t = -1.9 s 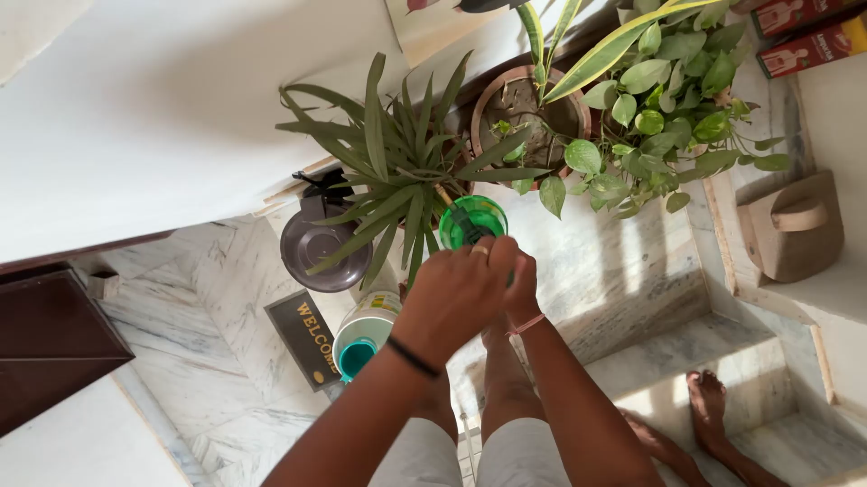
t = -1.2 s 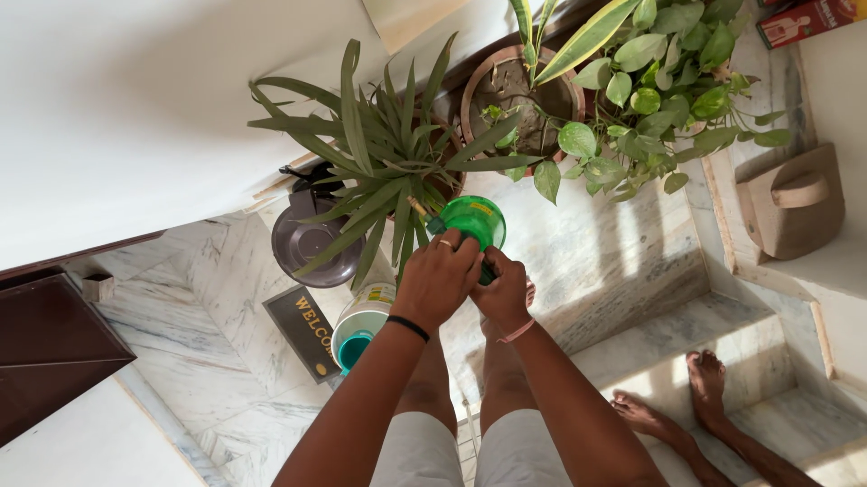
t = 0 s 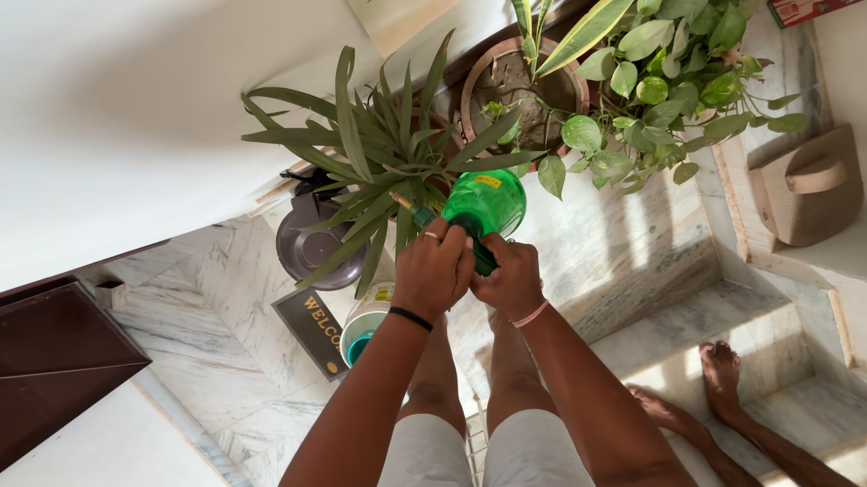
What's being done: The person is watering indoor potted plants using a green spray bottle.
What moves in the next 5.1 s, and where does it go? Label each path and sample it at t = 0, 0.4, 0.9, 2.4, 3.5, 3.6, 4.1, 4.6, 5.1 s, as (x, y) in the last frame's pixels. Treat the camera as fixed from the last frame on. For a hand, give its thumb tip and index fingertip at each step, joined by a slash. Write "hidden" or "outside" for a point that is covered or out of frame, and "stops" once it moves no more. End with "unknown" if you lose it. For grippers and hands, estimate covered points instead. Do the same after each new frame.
green pump spray bottle: (481, 212) (483, 220) (489, 223) (495, 230) (492, 230) (492, 235) (502, 238) (506, 250) (501, 269)
left hand: (470, 245)/(458, 247) (470, 297)/(459, 299) (474, 280)/(467, 282) (506, 376)/(499, 355) (526, 268)/(525, 270) (510, 272)/(502, 273) (574, 375)/(572, 348) (537, 287)/(532, 284) (449, 253)/(445, 248)
right hand: (464, 259)/(483, 252) (479, 268)/(493, 260) (479, 283)/(493, 261) (492, 280)/(502, 271) (511, 272)/(503, 269) (497, 288)/(507, 281) (506, 282)/(526, 292) (524, 291)/(521, 282) (520, 307)/(533, 306)

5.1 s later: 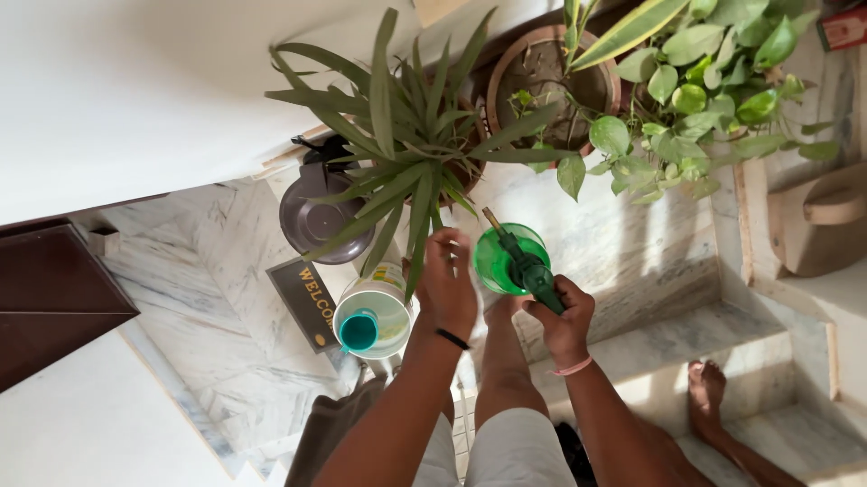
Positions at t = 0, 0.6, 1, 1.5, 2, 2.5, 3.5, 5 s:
green pump spray bottle: (513, 262) (507, 282) (501, 280) (503, 275) (502, 274) (501, 274) (509, 276) (488, 301)
left hand: (466, 240)/(461, 234) (477, 239)/(488, 234) (472, 244)/(482, 234) (473, 254)/(482, 244) (473, 245)/(484, 239) (474, 247)/(483, 240) (483, 245)/(498, 244) (422, 276)/(441, 280)
right hand: (528, 302)/(542, 303) (531, 296)/(528, 299) (514, 284)/(516, 291) (513, 277)/(520, 285) (514, 277)/(520, 285) (513, 278)/(519, 285) (517, 273)/(525, 286) (500, 327)/(509, 331)

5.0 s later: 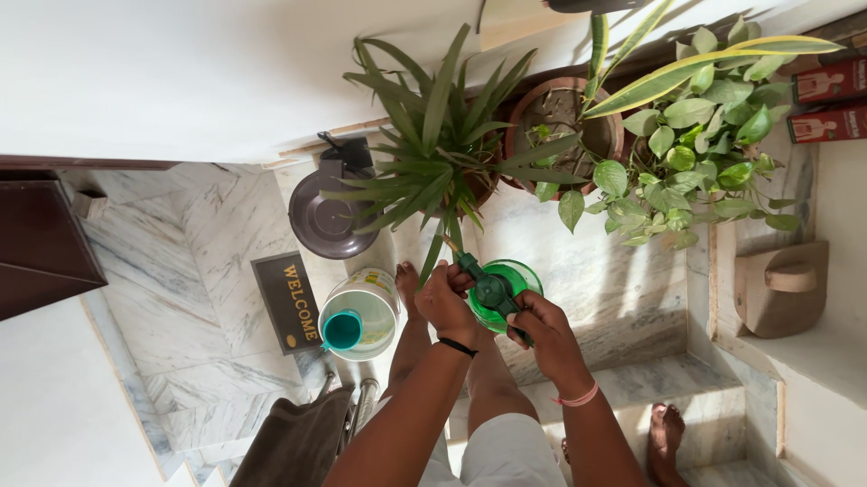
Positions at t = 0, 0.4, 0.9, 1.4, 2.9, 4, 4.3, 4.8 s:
green pump spray bottle: (501, 294) (508, 293) (498, 275) (498, 276) (532, 297) (508, 303) (521, 312) (541, 336)
left hand: (440, 263)/(457, 270) (467, 231)/(485, 247) (451, 214)/(467, 233) (459, 215)/(475, 230) (535, 245)/(541, 250) (484, 259)/(491, 259) (481, 287)/(494, 288) (489, 330)/(504, 330)
right hand: (512, 316)/(518, 321) (531, 305)/(532, 308) (517, 290)/(519, 295) (517, 284)/(519, 291) (552, 305)/(552, 313) (519, 308)/(526, 317) (529, 332)/(536, 336) (549, 365)/(558, 366)

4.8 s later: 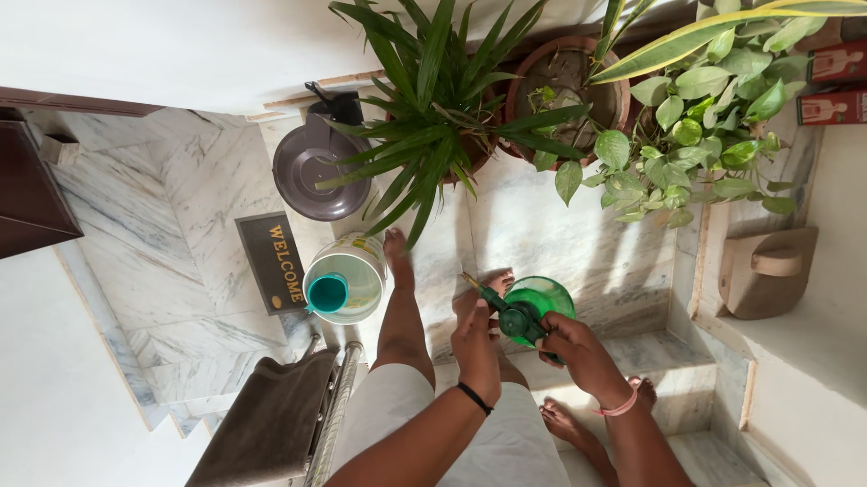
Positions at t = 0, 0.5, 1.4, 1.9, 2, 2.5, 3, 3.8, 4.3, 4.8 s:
green pump spray bottle: (534, 313) (497, 275) (520, 252) (512, 240) (511, 239) (517, 240) (521, 228) stops
left hand: (481, 304)/(496, 305) (441, 261)/(458, 269) (504, 190)/(519, 195) (490, 186)/(497, 201) (490, 192)/(496, 202) (496, 200)/(503, 205) (498, 189)/(507, 190) (495, 193)/(503, 193) stops
right hand: (540, 342)/(549, 344) (507, 308)/(516, 309) (540, 260)/(547, 268) (524, 236)/(529, 241) (521, 233)/(528, 242) (525, 229)/(527, 236) (527, 213)/(528, 222) stops

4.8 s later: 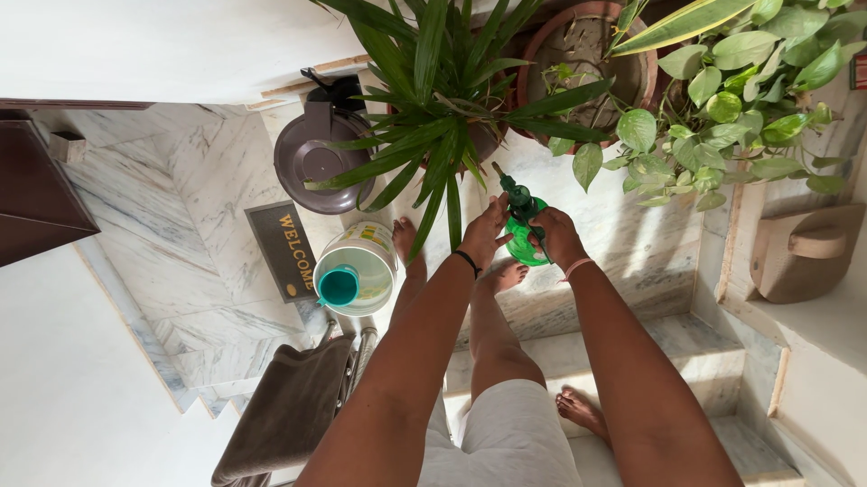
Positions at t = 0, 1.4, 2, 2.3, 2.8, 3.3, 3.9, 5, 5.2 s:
green pump spray bottle: (524, 227) (522, 228) (517, 239) (515, 240) (522, 244) (518, 242) (560, 242) (583, 230) (598, 224)
left hand: (494, 195)/(507, 194) (491, 198)/(504, 195) (466, 216)/(482, 213) (477, 212)/(491, 207) (496, 208)/(509, 204) (494, 207)/(508, 201) (570, 197)/(583, 195) (588, 184)/(602, 189) (601, 176)/(615, 177)
right hand: (534, 216)/(536, 226) (530, 217)/(529, 224) (511, 240)/(516, 247) (520, 239)/(524, 246) (533, 239)/(535, 245) (529, 238)/(533, 245) (587, 231)/(578, 244) (601, 227)/(595, 236) (620, 219)/(614, 230)

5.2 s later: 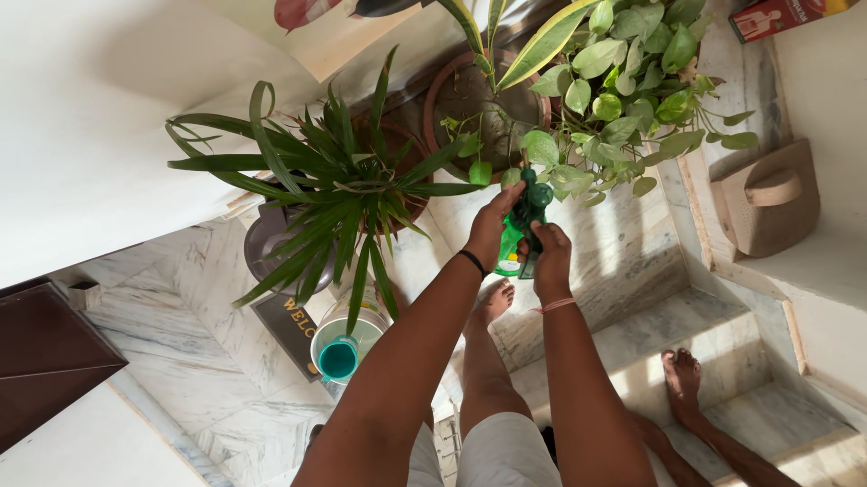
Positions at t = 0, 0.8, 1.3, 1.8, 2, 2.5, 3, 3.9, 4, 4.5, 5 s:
green pump spray bottle: (519, 233) (585, 204) (525, 211) (510, 228) (512, 249) (513, 271) (515, 276) (520, 278) (519, 277) stops
left hand: (504, 190)/(523, 184) (584, 161)/(615, 159) (494, 168)/(522, 157) (487, 182)/(506, 173) (490, 202)/(506, 197) (485, 223)/(506, 224) (483, 227)/(507, 232) (498, 226)/(519, 232) (497, 226)/(518, 231) stops
right hand: (536, 223)/(534, 235) (640, 227)/(624, 231) (568, 210)/(561, 223) (535, 216)/(539, 231) (529, 233)/(533, 248) (526, 256)/(527, 268) (529, 265)/(530, 278) (536, 267)/(535, 278) (535, 266)/(535, 278) (534, 261)/(535, 273) (537, 259)/(537, 271)

